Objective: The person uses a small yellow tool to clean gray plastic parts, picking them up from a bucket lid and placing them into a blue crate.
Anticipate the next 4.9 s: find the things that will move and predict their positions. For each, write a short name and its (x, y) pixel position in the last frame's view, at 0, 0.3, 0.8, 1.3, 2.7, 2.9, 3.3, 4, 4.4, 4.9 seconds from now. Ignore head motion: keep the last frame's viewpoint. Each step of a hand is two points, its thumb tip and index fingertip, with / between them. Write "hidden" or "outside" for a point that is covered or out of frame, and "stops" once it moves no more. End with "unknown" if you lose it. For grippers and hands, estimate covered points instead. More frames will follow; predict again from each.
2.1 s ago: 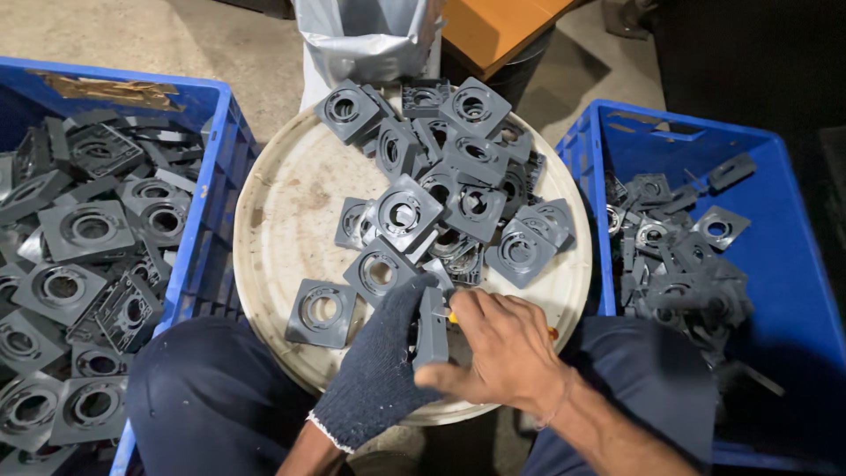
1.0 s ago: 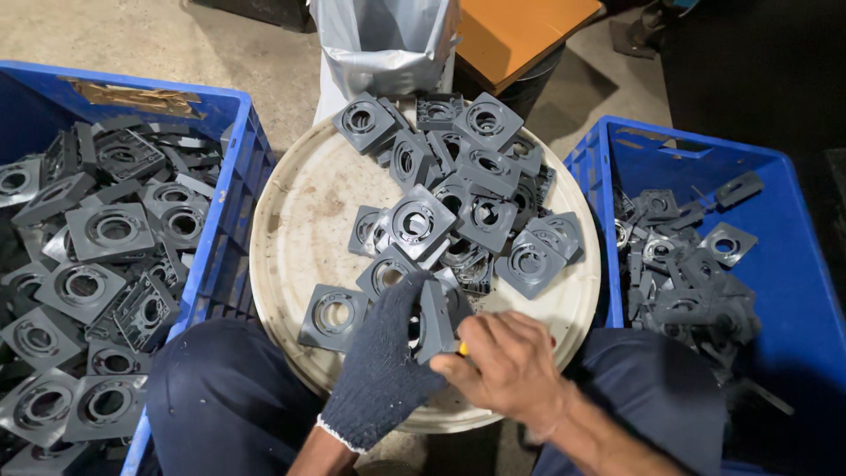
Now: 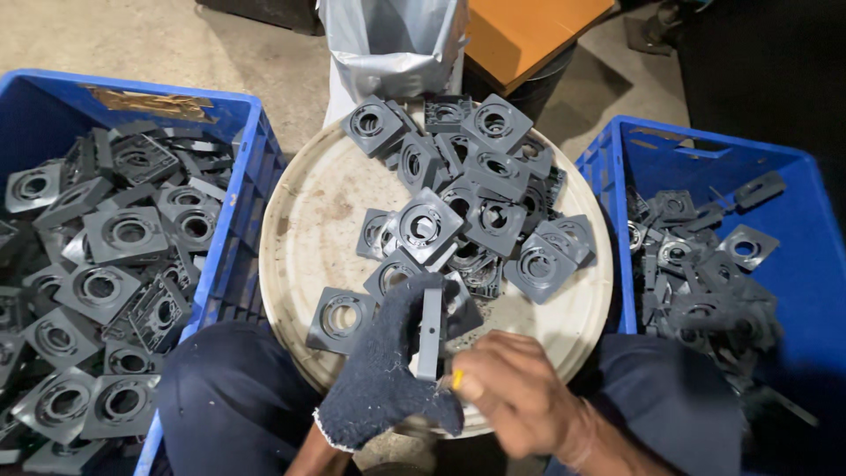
small yellow tool: (459, 379) (495, 292) (471, 384) hidden (503, 339) (512, 327) (479, 316) (459, 353) (485, 321) (495, 316)
gray square plastic part: (431, 333) (497, 299) (436, 342) (452, 333) (442, 363) (486, 407) (416, 336) (394, 334) (25, 266) (132, 252)
left hand: (465, 424)/(443, 280) (504, 429)/(481, 277) (406, 312)/(423, 289) (485, 367)/(438, 277) (474, 400)/(426, 284) (453, 347)/(469, 320) (392, 308)/(396, 278) (375, 321)/(374, 290) (355, 314)/(300, 271) (370, 332)/(318, 265)
right hand: (469, 377)/(461, 363) (511, 299)/(500, 295) (444, 413)/(455, 363) (482, 322)/(475, 324) (463, 361)/(477, 354) (481, 343)/(484, 343) (470, 329)/(481, 305) (429, 365)/(470, 352) (465, 324)/(490, 330) (472, 321)/(491, 320)

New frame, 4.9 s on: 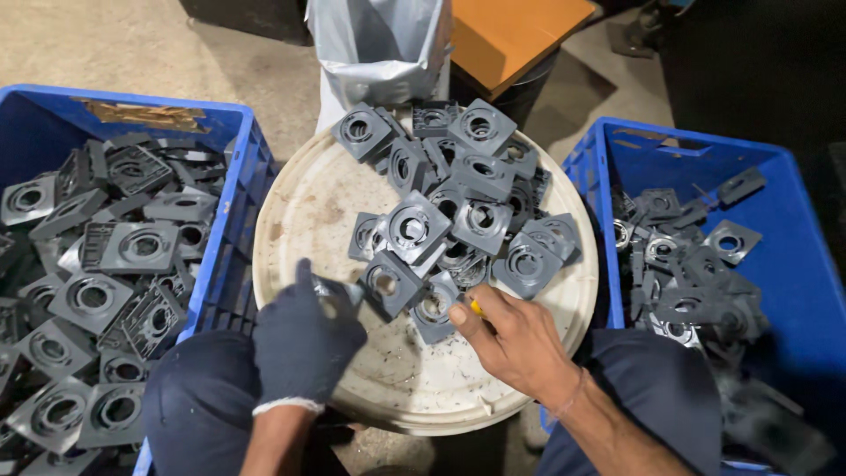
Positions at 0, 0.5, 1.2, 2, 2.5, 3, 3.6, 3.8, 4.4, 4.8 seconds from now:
small yellow tool: (476, 307) (463, 309) (453, 341) (496, 326) (477, 308) (442, 368) (460, 332) (469, 311) (497, 324) (475, 310)
gray square plastic part: (333, 301) (401, 308) (430, 320) (449, 316) (420, 320) (422, 324) (427, 334) (439, 341) (442, 329) (413, 318)
left hand: (362, 322)/(314, 261) (439, 349)/(411, 270) (448, 358)/(425, 282) (463, 367)/(415, 272) (455, 374)/(430, 274) (457, 397)/(427, 273) (461, 418)/(442, 283) (476, 433)/(460, 292) (459, 365)/(427, 261) (388, 293)/(397, 266)
right hand: (455, 311)/(473, 311) (452, 319)/(454, 303) (418, 360)/(460, 336) (458, 334)/(471, 335) (485, 314)/(474, 302) (449, 370)/(448, 363) (465, 338)/(459, 333) (475, 313)/(470, 309) (468, 334)/(469, 348) (468, 323)/(473, 315)

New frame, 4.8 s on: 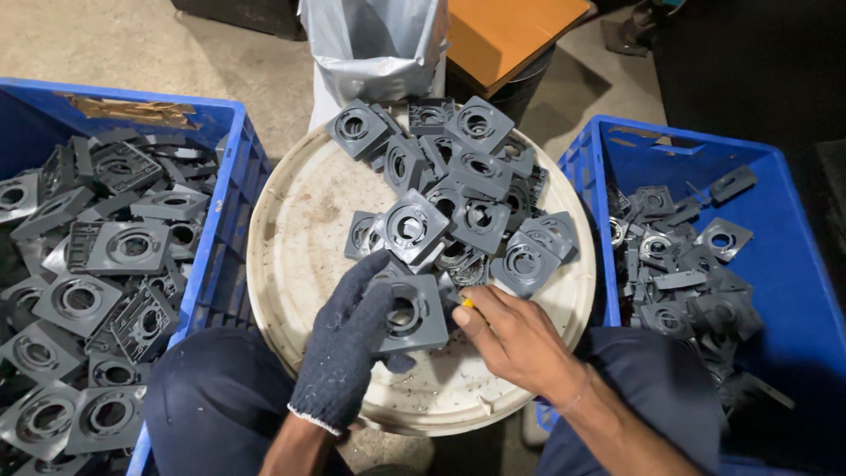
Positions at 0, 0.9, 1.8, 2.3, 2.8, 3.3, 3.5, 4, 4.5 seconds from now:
small yellow tool: (468, 304) (496, 296) (489, 344) (460, 321) (456, 327) (456, 327) (451, 351) (462, 381) (472, 294)
gray square plastic part: (407, 313) (278, 255) (161, 242) stops
gray square plastic part: (439, 306) (439, 306) (424, 318) (423, 318) (439, 335) (440, 335) (428, 329) (425, 345) (398, 322)
left hand: (382, 289)/(389, 262) (312, 283)/(286, 243) (437, 351)/(429, 280) (450, 359)/(414, 270) (460, 382)/(438, 287) (457, 379)/(435, 287) (447, 376)/(424, 282) (377, 297)/(433, 290) (347, 284)/(424, 275)
right hand: (462, 317)/(466, 309) (463, 296)/(482, 310) (451, 342)/(449, 355) (460, 334)/(458, 316) (426, 378)/(467, 327) (426, 375)/(467, 330) (416, 361)/(463, 353) (427, 378)/(437, 337) (483, 298)/(473, 285)

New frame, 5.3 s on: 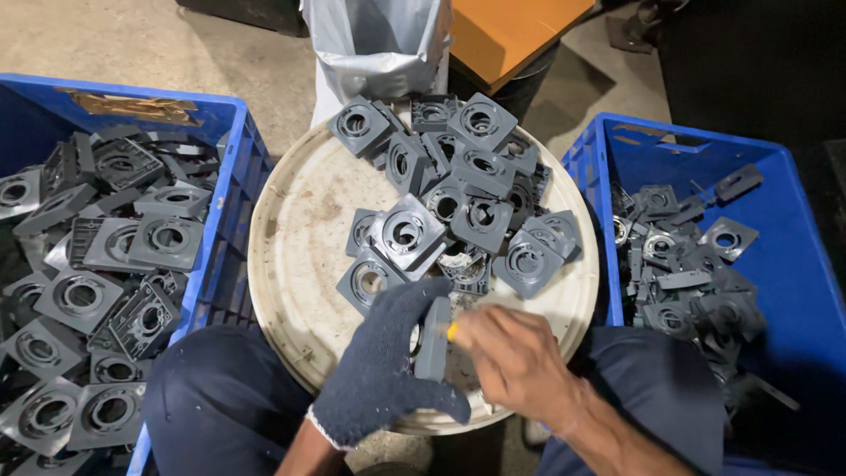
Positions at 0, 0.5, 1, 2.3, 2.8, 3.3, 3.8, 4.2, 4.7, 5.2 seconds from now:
small yellow tool: (453, 332) (460, 328) (472, 302) (459, 310) (453, 327) (469, 306) (488, 282) (461, 318) (439, 345) (454, 302)
gray square plastic part: (434, 338) (435, 336) (435, 339) (410, 318) (414, 328) (88, 229) (39, 212) stops
gray square plastic part: (406, 233) (406, 233) (406, 233) (406, 233) (406, 233) (406, 233) (408, 242) (423, 328) (418, 325) (426, 338)
left hand: (467, 406)/(436, 276) (471, 409)/(443, 278) (473, 432)/(453, 284) (388, 288)/(389, 258) (389, 297)/(392, 274) (369, 260)/(321, 223) (436, 287)/(403, 222) (446, 371)/(415, 275) (438, 363)/(411, 277) (465, 415)/(434, 284)
right hand: (461, 340)/(455, 330) (476, 334)/(467, 321) (487, 307)/(479, 304) (457, 326)/(464, 309) (427, 370)/(467, 334) (482, 289)/(485, 290) (480, 295)/(480, 275) (447, 335)/(458, 315) (410, 368)/(452, 346) (464, 307)/(456, 305)

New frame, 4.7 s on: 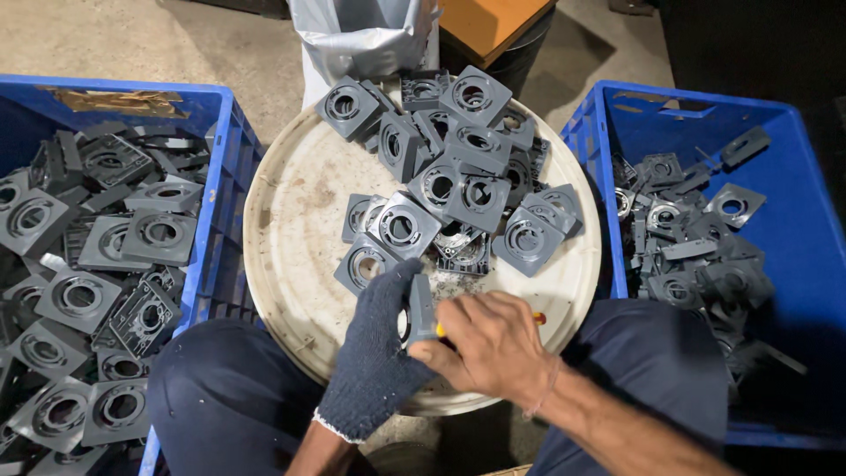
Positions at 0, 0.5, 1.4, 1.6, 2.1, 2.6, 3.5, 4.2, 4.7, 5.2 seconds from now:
small yellow tool: (443, 329) (456, 286) (439, 347) (462, 342) (496, 303) (472, 291) (472, 281) (453, 303) (460, 302) (488, 294)
gray square plastic part: (420, 311) (430, 323) (419, 313) (409, 318) (447, 320) (443, 315) (408, 291) (435, 310) (437, 314) (432, 304)
left hand: (443, 348)/(411, 263) (472, 398)/(435, 268) (457, 405)/(425, 260) (433, 344)/(404, 259) (478, 348)/(424, 246) (420, 298)/(418, 268) (443, 329)/(398, 239) (458, 353)/(430, 261) (457, 352)/(431, 261) (446, 336)/(406, 250)
right hand: (415, 354)/(456, 329) (466, 290)/(458, 289) (452, 345)/(438, 337) (451, 370)/(449, 349) (460, 303)/(468, 323) (442, 302)/(456, 301) (469, 292)/(461, 267) (419, 355)/(462, 301) (429, 361)/(473, 306) (453, 306)/(469, 312)

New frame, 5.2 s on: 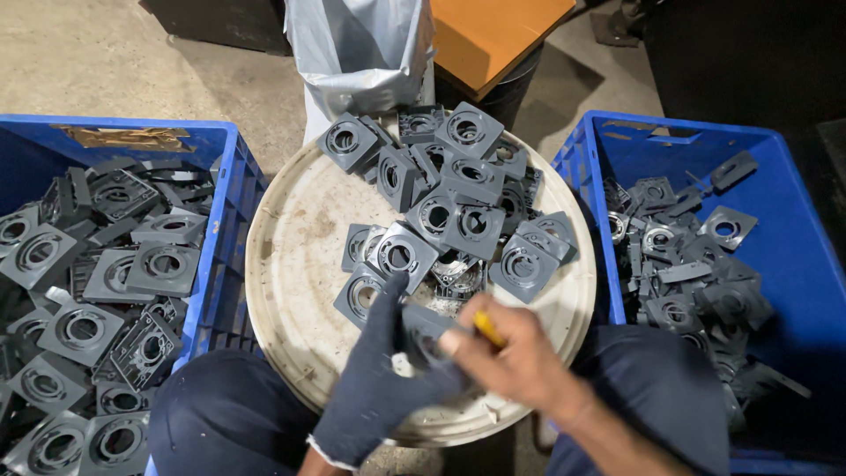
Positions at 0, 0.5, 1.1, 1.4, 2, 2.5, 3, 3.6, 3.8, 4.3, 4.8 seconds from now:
small yellow tool: (486, 327) (466, 297) (446, 341) (487, 300) (463, 311) (455, 328) (447, 339) (457, 365) (466, 341) (452, 350) (438, 359)
gray square plastic part: (431, 337) (413, 327) (399, 325) (168, 254) hidden hidden hidden hidden hidden hidden hidden
gray square plastic part: (364, 296) (364, 296) (364, 296) (364, 296) (361, 300) (435, 344) (429, 340) (420, 335) (436, 342) (403, 324) (420, 334)
left hand: (446, 370)/(405, 284) (390, 314)/(391, 287) (375, 323)/(371, 291) (205, 297)/(235, 259) (390, 328)/(361, 261) (456, 385)/(424, 292) (444, 385)/(417, 294) (449, 370)/(409, 278) (449, 395)/(425, 289) (417, 373)/(396, 288) (460, 406)/(421, 284)
right hand: (452, 339)/(468, 345) (462, 308)/(464, 290) (419, 362)/(455, 335) (478, 304)/(490, 315) (457, 320)/(454, 302) (426, 390)/(461, 321) (414, 384)/(456, 337) (430, 390)/(465, 374) (433, 370)/(447, 363) (459, 331)/(437, 315) (463, 364)/(444, 356)

